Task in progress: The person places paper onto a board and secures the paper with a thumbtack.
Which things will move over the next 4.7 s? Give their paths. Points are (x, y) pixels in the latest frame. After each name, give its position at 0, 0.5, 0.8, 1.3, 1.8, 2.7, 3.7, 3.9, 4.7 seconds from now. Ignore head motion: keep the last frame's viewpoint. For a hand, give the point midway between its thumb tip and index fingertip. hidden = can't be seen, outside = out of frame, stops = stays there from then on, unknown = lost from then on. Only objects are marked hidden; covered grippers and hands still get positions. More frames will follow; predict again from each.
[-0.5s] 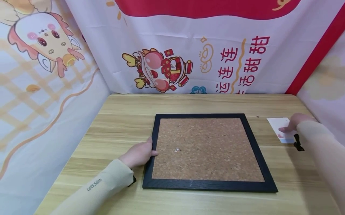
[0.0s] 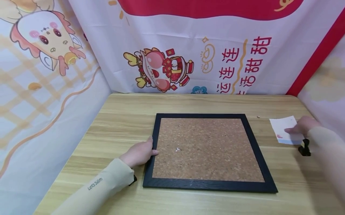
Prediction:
white note paper with blue stripe: hidden hidden (281, 123) (260, 127) (236, 141) (206, 156) stops
left hand: (152, 142) (152, 142) (153, 142) (154, 142) (154, 141) (193, 157) (197, 165) (196, 165) (191, 149)

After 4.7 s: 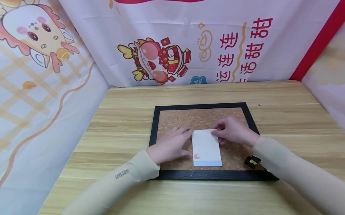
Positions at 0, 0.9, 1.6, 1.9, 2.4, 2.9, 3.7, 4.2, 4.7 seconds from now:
small metal thumbtack: (260, 105) (260, 105) (260, 105) (259, 105) (258, 106) (257, 103) (233, 119) (221, 131) (215, 142)
right hand: (209, 133) (210, 134) (255, 100) (257, 104) (257, 106) (255, 105) (231, 120) (219, 130) (211, 140)

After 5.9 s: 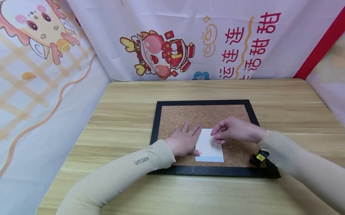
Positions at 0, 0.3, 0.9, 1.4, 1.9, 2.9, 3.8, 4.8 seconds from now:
small metal thumbtack: (213, 137) (210, 135) (206, 132) (206, 131) (206, 131) (206, 130) (208, 131) hidden
right hand: (211, 136) (208, 135) (203, 135) stops

